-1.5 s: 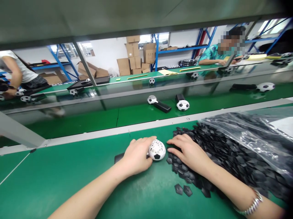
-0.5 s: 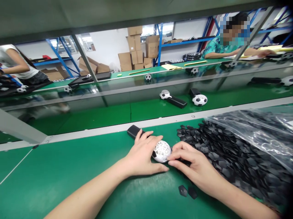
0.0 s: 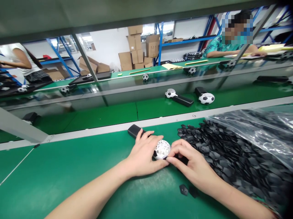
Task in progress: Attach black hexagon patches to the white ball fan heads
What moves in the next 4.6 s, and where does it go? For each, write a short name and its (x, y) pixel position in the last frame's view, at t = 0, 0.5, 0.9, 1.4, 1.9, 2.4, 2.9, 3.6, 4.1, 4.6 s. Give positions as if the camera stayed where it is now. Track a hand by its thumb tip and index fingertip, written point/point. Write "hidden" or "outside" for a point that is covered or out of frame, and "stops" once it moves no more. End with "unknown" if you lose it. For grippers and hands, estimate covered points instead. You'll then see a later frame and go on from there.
black plastic patch: (165, 158) (164, 155) (167, 161) (165, 159) (166, 159) (168, 160) (168, 158) (156, 157) stops
black plastic patch: hidden hidden hidden hidden hidden hidden hidden (175, 145) (174, 151) (169, 159)
left hand: (169, 163)/(165, 138) (167, 161)/(165, 138) (170, 165)/(168, 140) (171, 169)/(168, 142) (169, 165)/(167, 142) (163, 166)/(158, 128) (174, 168)/(162, 132) (161, 165)/(169, 142) (162, 165)/(170, 143) (168, 167)/(171, 144)
right hand: (170, 156)/(171, 160) (167, 153)/(165, 142) (167, 154)/(163, 143) (166, 158)/(162, 142) (167, 158)/(162, 143) (183, 157)/(180, 125) (178, 148)/(174, 146) (179, 145)/(174, 146) (178, 150)/(173, 153) (172, 155)/(169, 159)

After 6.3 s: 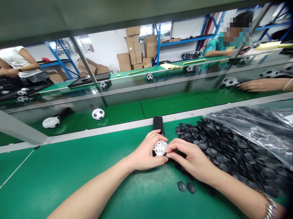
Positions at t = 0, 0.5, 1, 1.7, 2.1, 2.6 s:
soccer ball fan with black handle: (160, 149) (160, 149) (161, 149) (154, 142) (155, 145) (154, 149)
black plastic patch: (165, 155) (164, 156) (164, 154) (151, 146) (151, 149) (151, 152)
left hand: (166, 160)/(169, 143) (167, 163)/(169, 144) (166, 160)/(170, 145) (155, 153)/(162, 137) (159, 157)/(163, 141) (161, 161)/(164, 145)
right hand: (169, 152)/(167, 156) (166, 153)/(170, 155) (167, 152)/(169, 153) (177, 154)/(173, 156) (174, 151)/(174, 155) (174, 158)/(173, 157)

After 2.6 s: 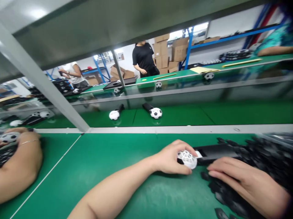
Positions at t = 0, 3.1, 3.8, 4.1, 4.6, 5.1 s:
soccer ball fan with black handle: (188, 159) (196, 109) stops
soccer ball fan with black handle: (114, 114) hidden (173, 149) (179, 168) (192, 166) (193, 166)
black plastic patch: hidden hidden (212, 157) (211, 157) (204, 174) (194, 176)
right hand: (211, 176)/(209, 175) (222, 163)/(212, 160) (220, 160)/(214, 159) (220, 160)/(219, 163) (210, 175)/(202, 175) (200, 176)/(198, 166)

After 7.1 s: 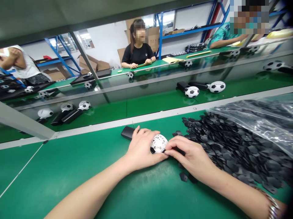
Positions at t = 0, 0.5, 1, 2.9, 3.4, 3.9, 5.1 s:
soccer ball fan with black handle: (159, 144) (160, 145) (147, 152) (153, 148) (145, 149) (148, 145) (159, 146)
black plastic patch: (164, 151) (163, 151) (158, 155) (159, 153) (150, 150) (149, 147) (154, 152)
left hand: (169, 157)/(162, 134) (167, 157)/(163, 137) (164, 166)/(167, 138) (160, 161)/(165, 141) (157, 161)/(166, 141) (162, 155)/(163, 139) (167, 160)/(170, 142)
right hand: (168, 150)/(167, 154) (165, 146)/(168, 144) (177, 141)/(175, 140) (178, 156)/(176, 150) (176, 148)/(174, 145) (178, 146)/(175, 145) (171, 153)/(164, 156)

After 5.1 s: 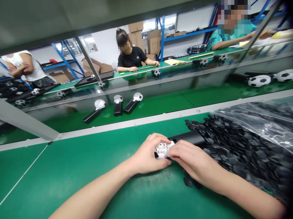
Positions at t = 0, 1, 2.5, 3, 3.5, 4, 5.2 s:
soccer ball fan with black handle: (163, 150) (165, 152) (99, 112) stops
soccer ball fan with black handle: (100, 104) (100, 104) (127, 99) (149, 135) (153, 138) (163, 147) (161, 145)
black plastic patch: hidden hidden hidden (177, 143) (177, 143) (176, 143) (163, 154)
left hand: (171, 164)/(173, 146) (167, 158)/(171, 146) (126, 111)/(122, 104) (134, 156)/(145, 134) (143, 152)/(156, 130) (157, 156)/(165, 132) (166, 158)/(163, 135)
right hand: (175, 157)/(168, 159) (167, 150)/(175, 151) (195, 141)/(187, 140) (187, 143)/(179, 140) (184, 142)/(174, 140) (177, 140)/(170, 137) (168, 153)/(169, 145)

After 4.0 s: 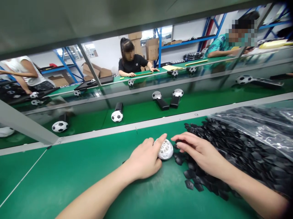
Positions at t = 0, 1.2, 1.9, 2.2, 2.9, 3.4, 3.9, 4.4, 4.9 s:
soccer ball fan with black handle: (165, 149) (163, 147) (161, 145) (161, 146) stops
black plastic patch: (176, 145) (164, 157) (159, 153) (157, 154) (155, 154) (155, 155) (155, 155) (155, 154) hidden
black plastic patch: hidden hidden hidden hidden (173, 148) (175, 149) (166, 153) (166, 152) (165, 155)
left hand: (158, 159)/(165, 135) (167, 161)/(163, 138) (152, 153)/(160, 135) (147, 152)/(161, 134) (160, 159)/(163, 136) (171, 163)/(163, 136) (171, 160)/(163, 137) (169, 156)/(165, 138) (166, 157)/(164, 139)
right hand: (177, 142)/(171, 140) (169, 156)/(169, 148) (176, 141)/(175, 142) (179, 149)/(175, 148) (176, 147)/(170, 149) (176, 148)/(173, 151) (170, 151)/(169, 156) (168, 148)/(167, 145) (166, 152)/(162, 141)

